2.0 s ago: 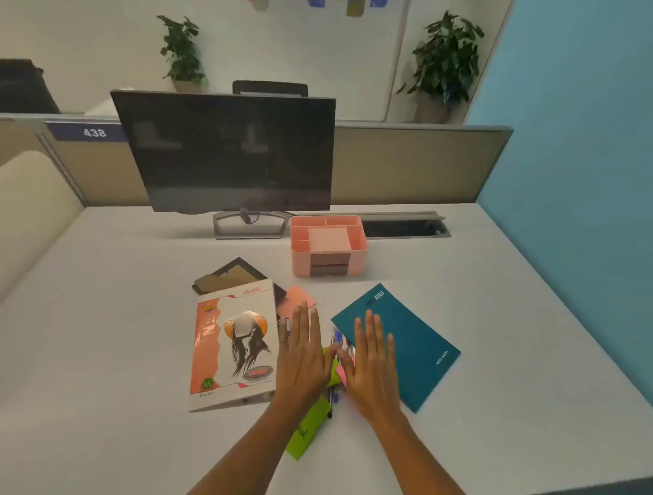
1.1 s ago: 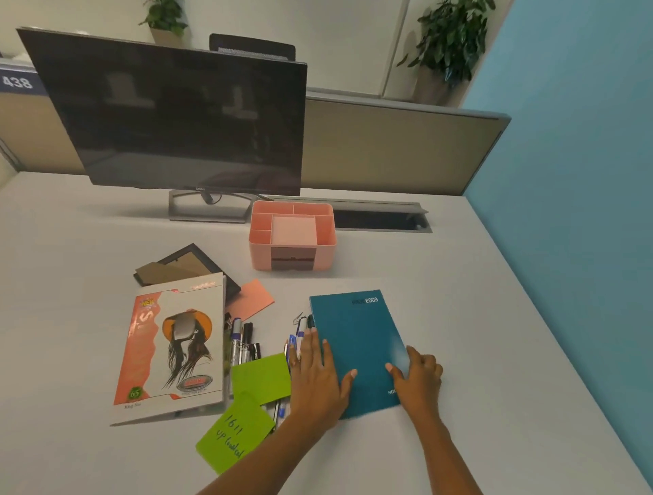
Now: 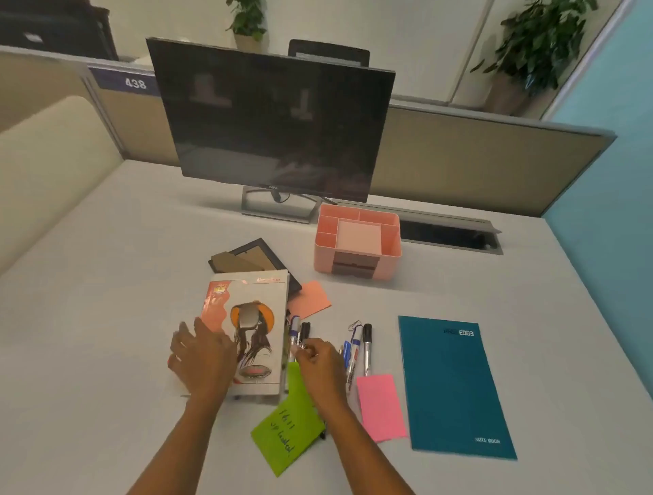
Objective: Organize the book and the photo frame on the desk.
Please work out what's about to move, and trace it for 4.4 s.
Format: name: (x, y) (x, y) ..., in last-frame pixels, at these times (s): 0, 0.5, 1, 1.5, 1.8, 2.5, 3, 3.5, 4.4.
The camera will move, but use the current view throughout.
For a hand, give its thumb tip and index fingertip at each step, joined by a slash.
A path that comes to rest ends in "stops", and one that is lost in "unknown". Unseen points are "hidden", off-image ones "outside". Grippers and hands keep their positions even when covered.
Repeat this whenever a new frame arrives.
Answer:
teal notebook: (454, 384) (454, 384) (454, 384) (454, 384) (454, 384) (465, 393) (526, 317) outside hidden
white and orange illustrated book: (243, 331) (251, 329) (417, 363) (448, 379) (442, 378) (444, 381) (474, 362) (494, 361) (463, 343)
left hand: (217, 341)/(199, 330) (197, 333)/(201, 332) (368, 355)/(372, 357) (417, 385)/(410, 377) (415, 394)/(399, 378) (423, 368)/(416, 375) (433, 346)/(425, 342) (435, 349)/(442, 337) (431, 331)/(424, 335)
right hand: (294, 346)/(299, 345) (288, 338)/(290, 327) (466, 386)/(465, 377) (501, 403)/(503, 392) (494, 403)/(496, 390) (477, 382)/(491, 376) (506, 381)/(527, 366) (523, 384)/(549, 372) (507, 361)/(507, 357)

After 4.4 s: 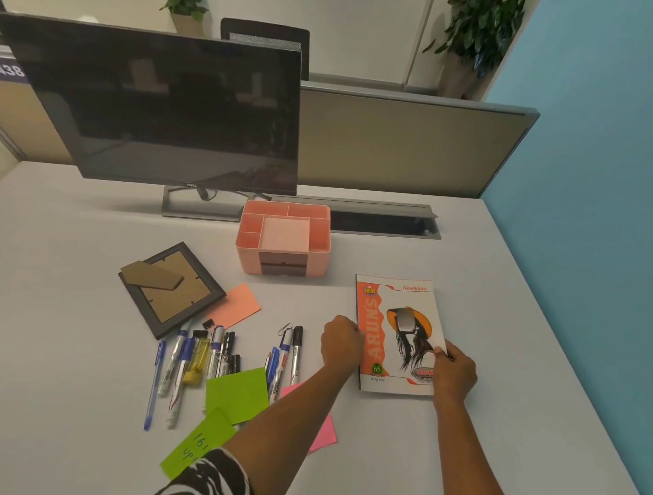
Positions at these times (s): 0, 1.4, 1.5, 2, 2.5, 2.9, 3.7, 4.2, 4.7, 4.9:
white and orange illustrated book: (401, 334) (421, 320) stops
dark photo frame: (171, 289) (171, 289) (171, 289) (171, 289) (163, 287) (118, 273) (66, 264) (63, 240) (60, 235) (59, 230)
left hand: (363, 328)/(358, 332) (330, 327)/(321, 318) (310, 340)/(301, 326) (175, 328)/(170, 314) (156, 328)/(136, 296) (86, 303)/(78, 281) (6, 250)/(42, 268) (15, 236)/(35, 239) (18, 233)/(31, 232) (17, 229)/(30, 227)
right hand: (439, 349)/(441, 344) (349, 336)/(352, 318) (325, 335)/(328, 318) (222, 307)/(230, 292) (193, 287)/(210, 283) (150, 260)/(157, 263) (90, 249)/(96, 262) (90, 237)/(96, 235) (88, 236)/(93, 230) (89, 232)/(93, 225)

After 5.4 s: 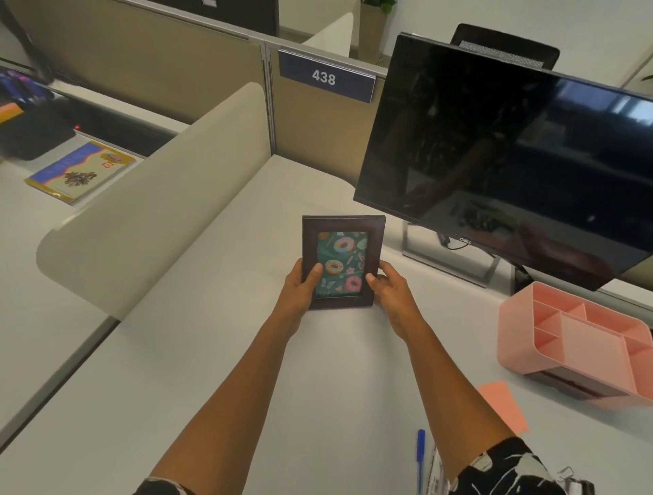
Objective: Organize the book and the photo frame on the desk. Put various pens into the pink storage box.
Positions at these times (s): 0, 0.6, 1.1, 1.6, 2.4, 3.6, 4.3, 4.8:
dark photo frame: (342, 262) (374, 268) stops
blue-capped white marker: (435, 473) (435, 473) (435, 473) (435, 473) (435, 473) (435, 473) (457, 425) (534, 438)
left hand: (322, 262)/(320, 255) (349, 272)/(343, 264) unknown
right hand: (367, 274)/(367, 261) (409, 283)/(420, 264) unknown

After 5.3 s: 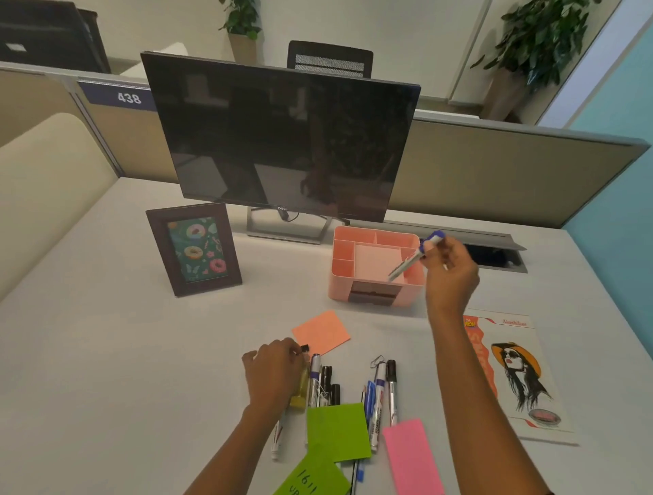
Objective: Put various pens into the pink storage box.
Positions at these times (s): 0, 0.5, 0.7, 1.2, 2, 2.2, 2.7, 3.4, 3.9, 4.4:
blue-capped white marker: (414, 257) (419, 256) (414, 254) (405, 246) stops
blue-capped white marker: (279, 434) (279, 434) (279, 434) (279, 434) (289, 395) (310, 361) (409, 267) (412, 256) (410, 251) (416, 248)
blue-capped white marker: (314, 381) (314, 381) (314, 381) (314, 381) (314, 381) (314, 381) (314, 381) (317, 374) (326, 336) (349, 313)
left hand: (299, 348)/(300, 349) (305, 353)/(294, 359) (307, 358)/(296, 360) (287, 342)/(285, 348) (300, 342)/(291, 347) (320, 312)/(312, 320) (322, 344)/(308, 343) (323, 335)/(314, 342) (331, 300)/(325, 302) (354, 288)/(358, 282)
right hand: (429, 242)/(435, 236) (430, 240)/(433, 235) (419, 241)/(420, 241) (414, 244)/(420, 242) (325, 349)/(323, 341) (314, 341)/(316, 327) (410, 254)/(419, 244) (410, 249)/(419, 245) (412, 249)/(420, 242) (358, 297)/(359, 285)

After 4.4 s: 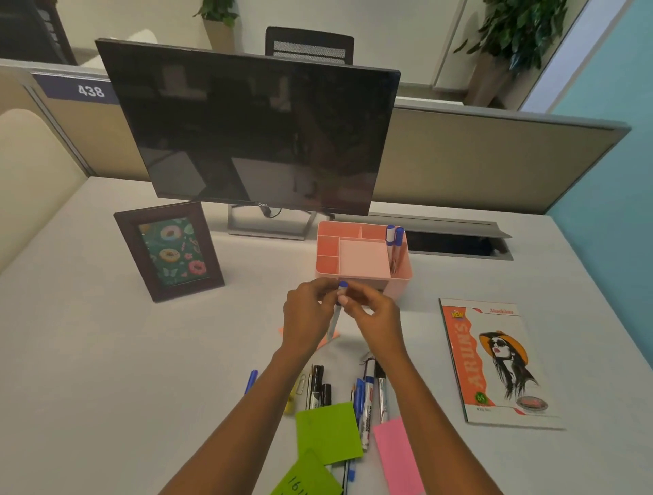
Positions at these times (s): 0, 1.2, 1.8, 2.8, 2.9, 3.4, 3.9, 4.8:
blue-capped white marker: (336, 311) (399, 253) (393, 252) stops
blue-capped white marker: (367, 402) (367, 402) (374, 321) (408, 255) stops
black-capped white marker: (382, 393) (382, 393) (382, 393) (382, 393) (382, 393) (378, 376) (369, 326) (406, 258)
left hand: (338, 286)/(343, 279) (367, 370)/(358, 367) (381, 301)/(371, 303) (397, 366)/(371, 367) (396, 368)/(370, 368) (380, 355)/(368, 358) (374, 299)/(367, 300) (328, 329)/(333, 330)
right hand: (343, 296)/(344, 282) (406, 244)/(409, 243) (379, 299)/(381, 292) (413, 238)/(419, 236) (410, 243)/(416, 242) (417, 261)/(417, 260) (374, 300)/(375, 294) (412, 245)/(418, 242)

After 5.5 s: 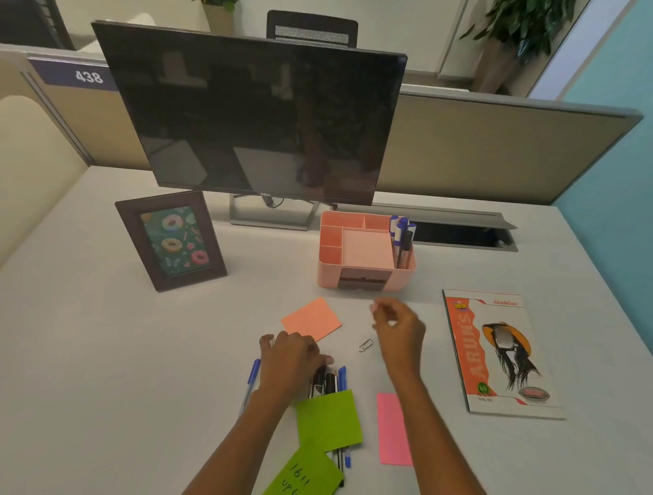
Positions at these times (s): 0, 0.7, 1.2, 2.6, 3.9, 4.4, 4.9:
black-capped white marker: (318, 381) (331, 368) (348, 315) (403, 248) stops
black-capped white marker: (330, 384) (330, 384) (330, 384) (329, 325) (423, 239) (405, 253) (400, 250)
left hand: (331, 351)/(315, 352) (335, 344)/(322, 341) (350, 294)/(342, 296) (332, 294)/(322, 300) (304, 326)/(316, 316) (318, 360)/(321, 337) (326, 367)/(323, 345)
right hand: (377, 306)/(375, 302) (344, 361)/(344, 355) (349, 306)/(349, 299) (404, 247)/(411, 248) (432, 220)/(440, 218) (405, 246)/(414, 243) (407, 261)/(409, 256)

